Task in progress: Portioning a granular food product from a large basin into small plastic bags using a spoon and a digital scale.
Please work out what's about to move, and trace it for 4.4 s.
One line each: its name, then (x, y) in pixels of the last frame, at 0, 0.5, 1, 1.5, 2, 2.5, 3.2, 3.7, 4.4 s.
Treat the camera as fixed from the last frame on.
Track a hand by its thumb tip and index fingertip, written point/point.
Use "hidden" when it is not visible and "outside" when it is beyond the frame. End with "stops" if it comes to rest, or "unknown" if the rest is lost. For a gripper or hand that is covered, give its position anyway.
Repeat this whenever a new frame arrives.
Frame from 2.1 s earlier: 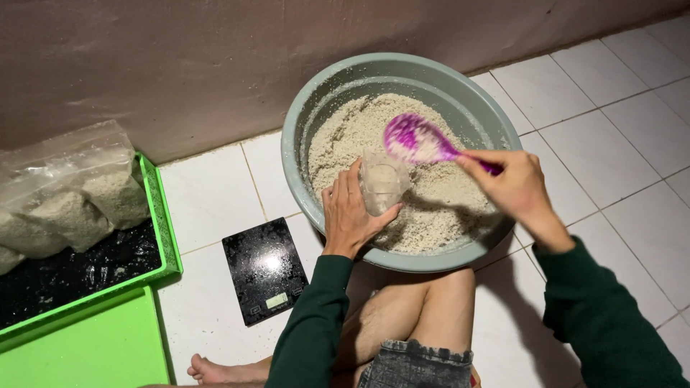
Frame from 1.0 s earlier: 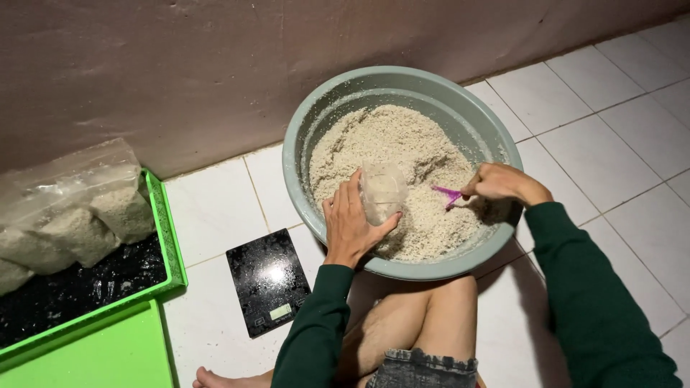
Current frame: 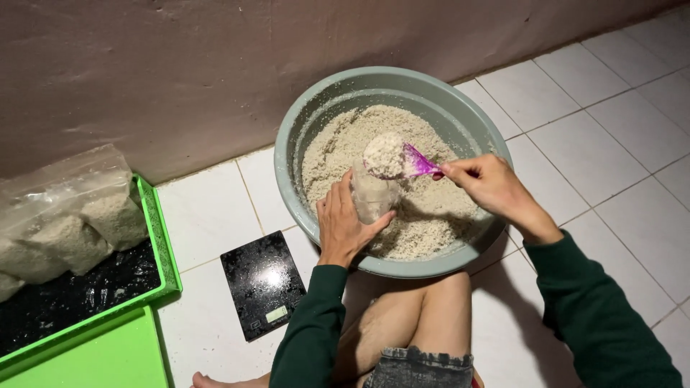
purple plastic spoon: (418, 164) (418, 166) (409, 169) (407, 170) (450, 152) (440, 186) (441, 166) (412, 173) (414, 170)
right hand: (446, 174)/(441, 182) (439, 179)/(435, 172) (435, 181)/(432, 179) (433, 180)/(433, 178) (471, 164)/(474, 162) (451, 187)/(457, 191) (466, 170)/(462, 182) (438, 181)/(430, 183) (437, 178)/(433, 178)

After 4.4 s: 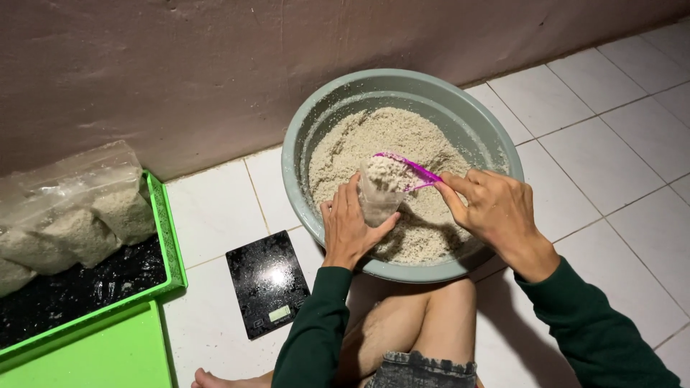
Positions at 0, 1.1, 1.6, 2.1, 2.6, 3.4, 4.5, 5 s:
purple plastic spoon: (423, 172) (447, 147) (442, 206) stops
small clear plastic bag of grains: (379, 197) (382, 195) (364, 207) (358, 205) (349, 186) (240, 278) (259, 271) (259, 271)
left hand: (398, 217)/(360, 173) (397, 217)/(361, 175) (342, 190)/(349, 184) (330, 187)/(330, 187) (316, 177)/(316, 176) (216, 283)/(218, 281) (227, 304)/(229, 288) (221, 306)/(223, 285)
right hand: (446, 182)/(443, 181) (468, 165)/(476, 158) (377, 214)/(381, 204) (382, 206)/(387, 208) (385, 173)/(388, 177) (270, 257)/(266, 259) (294, 277)/(287, 276) (292, 282)/(288, 275)

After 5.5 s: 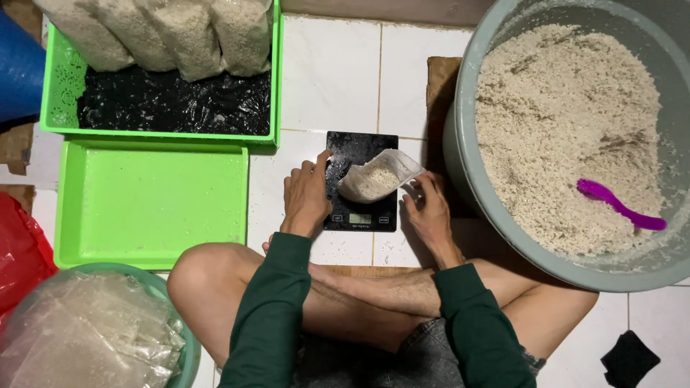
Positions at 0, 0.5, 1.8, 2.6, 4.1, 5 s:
purple plastic spoon: (619, 206) (619, 206) (619, 206) (614, 168) outside outside
small clear plastic bag of grains: (376, 178) (379, 178) (591, 150) (592, 145) (602, 144) (601, 144)
left hand: (317, 205)/(326, 153) (356, 178)/(356, 165) (599, 189)/(587, 90) (588, 187)/(607, 96) (602, 199)/(594, 104) (582, 189)/(591, 106)
right hand: (406, 199)/(411, 179) (406, 182)/(409, 172) (687, 175)/(682, 168) (653, 171)/(646, 179) outside outside

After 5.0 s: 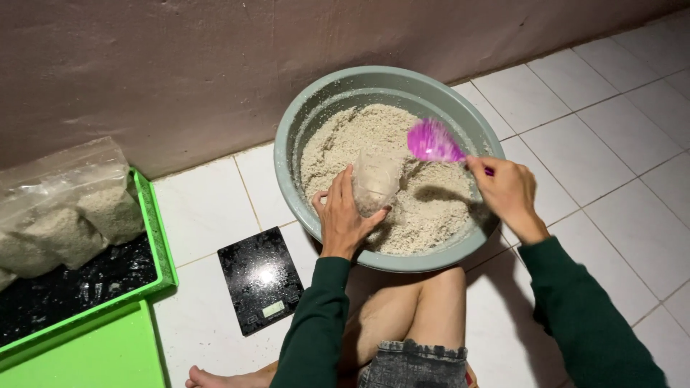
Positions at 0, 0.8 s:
purple plastic spoon: (451, 151) (440, 190)
right hand: (471, 161)/(474, 173) (452, 186)/(463, 197)

